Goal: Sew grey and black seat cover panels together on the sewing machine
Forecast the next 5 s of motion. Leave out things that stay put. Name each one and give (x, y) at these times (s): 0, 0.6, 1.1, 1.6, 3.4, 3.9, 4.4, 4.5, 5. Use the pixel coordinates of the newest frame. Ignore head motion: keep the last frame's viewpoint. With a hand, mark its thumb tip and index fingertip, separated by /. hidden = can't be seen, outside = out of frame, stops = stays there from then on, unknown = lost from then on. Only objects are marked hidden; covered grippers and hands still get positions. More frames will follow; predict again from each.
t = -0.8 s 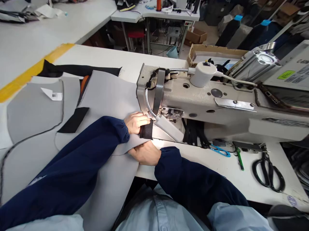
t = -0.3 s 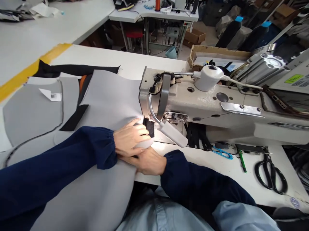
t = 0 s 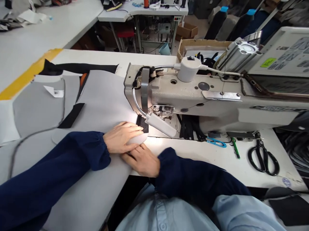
grey and black seat cover: (87, 127) (84, 131) (85, 124) (83, 122) (70, 134) (75, 126) (79, 121) (79, 125) (81, 120)
left hand: (135, 142)/(142, 134) (137, 141)/(143, 137) (143, 128)/(142, 128) (142, 127)/(143, 127) (106, 158)/(104, 160) (124, 132)/(130, 128) (137, 135)/(134, 123) (137, 136)/(139, 123) (128, 131)/(131, 130)
right hand: (124, 157)/(121, 153) (144, 155)/(145, 159) (145, 141)/(146, 143) (145, 135)/(144, 136) (139, 178)/(140, 170) (134, 150)/(132, 149) (144, 156)/(140, 147) (143, 156)/(139, 144) (140, 152)/(140, 136)

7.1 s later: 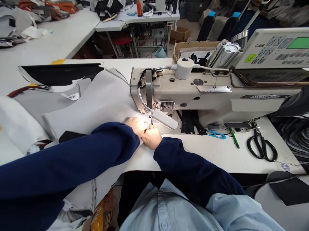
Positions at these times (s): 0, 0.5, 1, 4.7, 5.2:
grey and black seat cover: (87, 122) (87, 125) (88, 128) hidden (43, 118)
right hand: (144, 138)/(145, 134) (143, 138)/(142, 131) (142, 144)/(138, 137) unknown

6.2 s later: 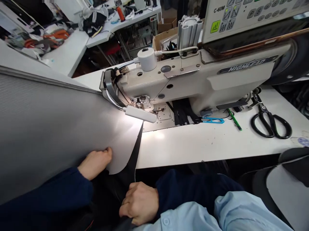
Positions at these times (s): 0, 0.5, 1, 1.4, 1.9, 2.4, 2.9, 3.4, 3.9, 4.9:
grey and black seat cover: (68, 141) (77, 133) (74, 139) (74, 138) (68, 146) (71, 143) (69, 141) (68, 135) (69, 135) (63, 131)
left hand: (103, 157)/(111, 154) (139, 141)/(135, 136) (137, 138)/(141, 126) (125, 135)/(134, 124) (132, 140)/(140, 129) (133, 142)/(141, 129) (133, 140)/(141, 133) (137, 136)/(140, 136) (136, 141)/(144, 135) (137, 135)/(145, 135)
right hand: (124, 227)/(123, 218) (130, 204)/(131, 195) (131, 197)/(124, 192) (130, 197)/(134, 197) (138, 194)/(138, 194) (132, 187)/(138, 187) (132, 185)/(137, 186) (134, 172)/(137, 173) (139, 176)/(134, 172) (138, 156)/(137, 156)

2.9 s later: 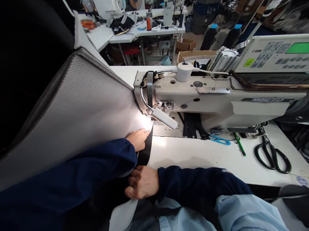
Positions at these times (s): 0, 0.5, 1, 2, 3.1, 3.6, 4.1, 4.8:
grey and black seat cover: (80, 125) (80, 119) (81, 120) (77, 114) (84, 110) (79, 115) (77, 119) (76, 122)
left hand: (140, 140)/(148, 135) (143, 137)/(146, 137) (142, 142)/(149, 138) (144, 136)/(150, 138) (146, 130)/(149, 129) unknown
right hand: (129, 187)/(135, 189) (133, 174)/(136, 175) (138, 179)/(134, 174) (141, 157)/(140, 157) (150, 143)/(149, 145) (156, 136)/(153, 137) (159, 150)/(152, 145) (159, 151)/(150, 143)

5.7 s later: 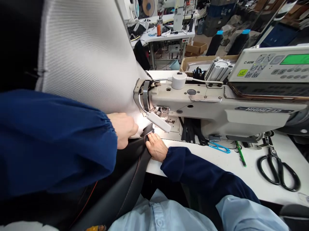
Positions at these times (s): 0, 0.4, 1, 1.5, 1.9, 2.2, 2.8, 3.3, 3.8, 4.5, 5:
grey and black seat cover: (92, 103) (91, 127) (95, 121) (91, 122) (89, 128) (92, 120) (91, 132) (93, 126) (92, 123) (91, 125) (96, 126)
left hand: (119, 136)/(119, 139) (113, 146)/(118, 149) (143, 130)/(149, 130) (146, 130)/(152, 128) (116, 147)/(130, 139) (108, 134)/(120, 131) (108, 149)/(118, 152) (151, 132)/(149, 129) (148, 133)/(150, 131) (152, 128)/(156, 123) (132, 149)/(139, 140)
right hand: (151, 154)/(147, 144) (153, 145)/(148, 140) (152, 142)/(151, 140) (152, 139)/(149, 137) (164, 157)/(145, 153) (162, 158)/(142, 160) (151, 158)/(140, 148) (148, 152)/(144, 146) (151, 147)/(149, 144) (161, 152)/(148, 148) (164, 160)/(149, 159)

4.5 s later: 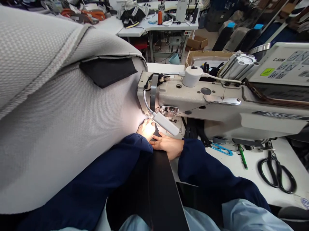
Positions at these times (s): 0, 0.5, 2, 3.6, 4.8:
grey and black seat cover: (82, 122) (89, 123) (88, 122) (81, 145) (91, 139)
left hand: (153, 126)/(156, 120) (130, 149)/(138, 139) (148, 130)/(151, 128) (154, 140)/(154, 134) (144, 150)/(151, 137)
right hand: (162, 153)/(148, 148) (166, 162)/(149, 161) (151, 161)/(143, 153) unknown

